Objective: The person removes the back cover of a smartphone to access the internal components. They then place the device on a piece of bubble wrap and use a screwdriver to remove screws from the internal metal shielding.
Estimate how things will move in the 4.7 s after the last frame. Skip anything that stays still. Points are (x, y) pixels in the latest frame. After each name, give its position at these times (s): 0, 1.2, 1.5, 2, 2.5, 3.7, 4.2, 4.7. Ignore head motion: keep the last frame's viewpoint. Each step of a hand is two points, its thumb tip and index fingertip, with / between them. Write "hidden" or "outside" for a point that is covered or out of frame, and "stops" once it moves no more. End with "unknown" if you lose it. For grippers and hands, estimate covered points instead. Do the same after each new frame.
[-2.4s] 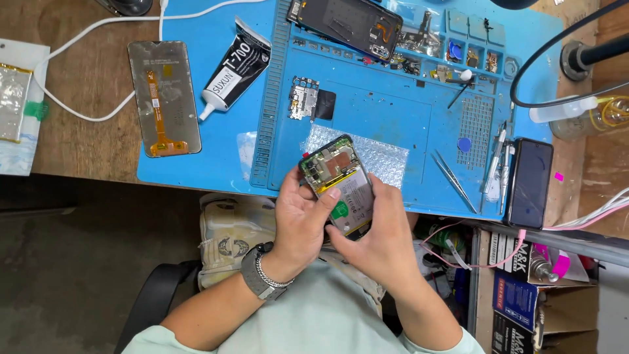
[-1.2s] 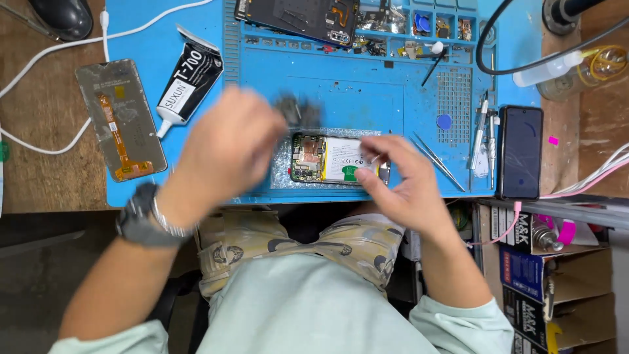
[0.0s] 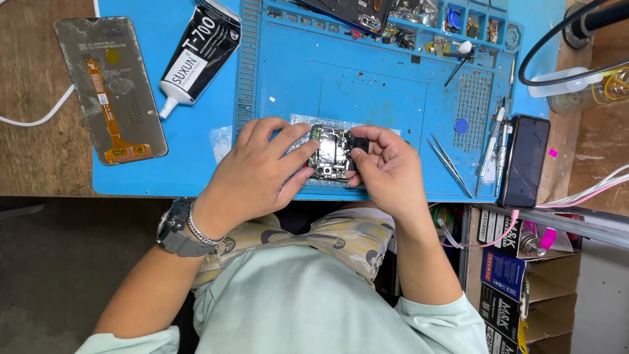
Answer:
dark precision screwdriver: (502, 157) (502, 157) (502, 157) (502, 157) (502, 157) (505, 140) (478, 123) (402, 60)
silver craft knife: (492, 140) (492, 140) (492, 140) (492, 140) (492, 140) (492, 140) (497, 104) (483, 127)
left hand: (309, 169)/(316, 146) (308, 166)/(313, 144) (307, 164)/(314, 144) (314, 167)/(315, 142) (315, 170)/(325, 157) (344, 212)/(356, 148) (338, 198)/(354, 152) (332, 200)/(353, 151)
right hand: (355, 152)/(353, 135) (351, 155)/(347, 135) (338, 167)/(336, 130) (333, 171)/(331, 131) (349, 163)/(349, 142) (501, 152)/(508, 145) (460, 122)/(529, 105) (398, 62)/(444, 29)

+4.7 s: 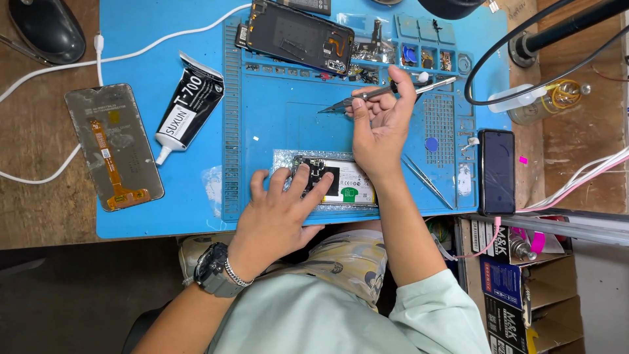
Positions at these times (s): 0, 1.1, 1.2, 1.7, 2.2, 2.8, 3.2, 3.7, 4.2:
opened smartphone with exposed battery: (340, 183) (336, 180) (336, 180) (328, 190) (331, 190) (334, 177) (335, 182) stops
dark precision screwdriver: (362, 97) (347, 144) (345, 144) (302, 152) (303, 154) (308, 146) (312, 144) (313, 151) (313, 152)
right hand: (360, 99)/(393, 69) (350, 147)/(389, 120) (349, 147)/(387, 120) (312, 149)/(294, 133) (310, 147)/(296, 139) (314, 149)/(295, 131) (310, 148)/(309, 131) (310, 151)/(309, 139) (321, 151)/(309, 139)

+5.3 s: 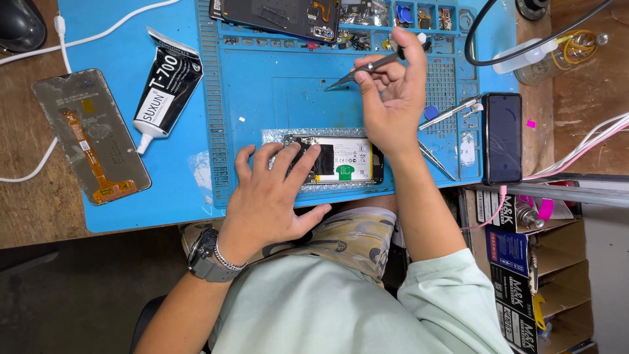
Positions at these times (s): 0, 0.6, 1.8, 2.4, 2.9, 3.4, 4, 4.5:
dark precision screwdriver: (366, 70) (338, 140) (311, 167) (295, 185) (279, 196) (297, 183) (317, 170) (380, 71)
left hand: (329, 208)/(316, 149) (300, 169)/(294, 158) (269, 186)/(293, 153) (303, 186)/(299, 171) (301, 187)/(296, 170) (304, 188)/(300, 173) stops
right hand: (361, 72)/(395, 35) (332, 148)/(366, 101) (307, 172)/(317, 141) (301, 186)/(290, 172) (297, 188)/(275, 189) (299, 186)/(283, 183) (314, 176)/(305, 163) (376, 71)/(412, 39)

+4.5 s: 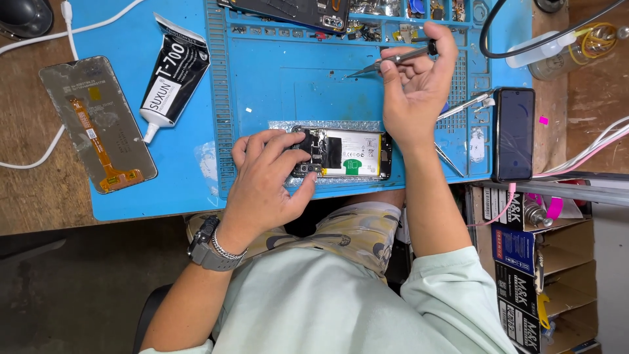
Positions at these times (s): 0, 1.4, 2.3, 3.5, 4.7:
dark precision screwdriver: (391, 62) (344, 158) (353, 169) (335, 171) (335, 174)
left hand: (312, 176)/(306, 161) (304, 162)/(305, 161) stops
right hand: (387, 61)/(426, 28) (340, 166)/(375, 135) (352, 175)/(377, 143) (334, 191)/(335, 171) (334, 182)/(334, 167)

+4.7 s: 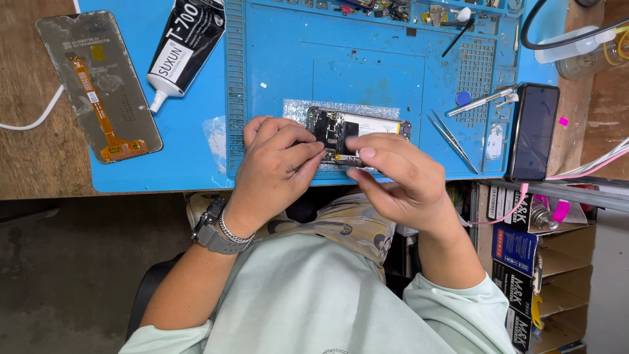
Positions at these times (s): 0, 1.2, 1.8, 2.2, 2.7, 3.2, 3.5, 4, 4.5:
dark precision screwdriver: (356, 160) (366, 155) (386, 129) (364, 132) (350, 133) (360, 131) (360, 132) (377, 143) (368, 149)
right hand: (352, 168)/(357, 152) (363, 162)/(392, 139) (382, 134)/(420, 102) (366, 140)/(379, 112) (358, 139)/(352, 127) (355, 141)/(361, 120) (357, 137)/(361, 118) (372, 151)/(407, 117) (363, 156)/(389, 129)

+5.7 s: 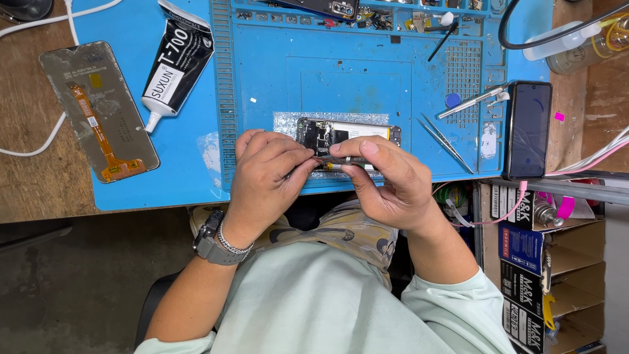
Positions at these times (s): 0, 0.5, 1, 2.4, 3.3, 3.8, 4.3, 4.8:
opened smartphone with exposed battery: (347, 145) (348, 148) (347, 147) (331, 150) (346, 146) stops
dark precision screwdriver: (345, 160) (379, 111) (366, 110) (308, 132) (314, 130) (381, 84) (399, 56) (367, 133)
left hand: (315, 157)/(315, 155) (328, 167)/(322, 139) (337, 174)/(328, 134) (328, 170)/(320, 143) (331, 170)/(319, 150) (334, 171)/(322, 145) (317, 162)/(311, 148) (311, 156)/(309, 150)
right hand: (345, 167)/(361, 142) (379, 118)/(420, 82) (367, 117)/(400, 79) (314, 132)/(301, 121) (317, 134)/(315, 121) (367, 91)/(419, 54) (398, 58)/(448, 22) (362, 137)/(408, 97)

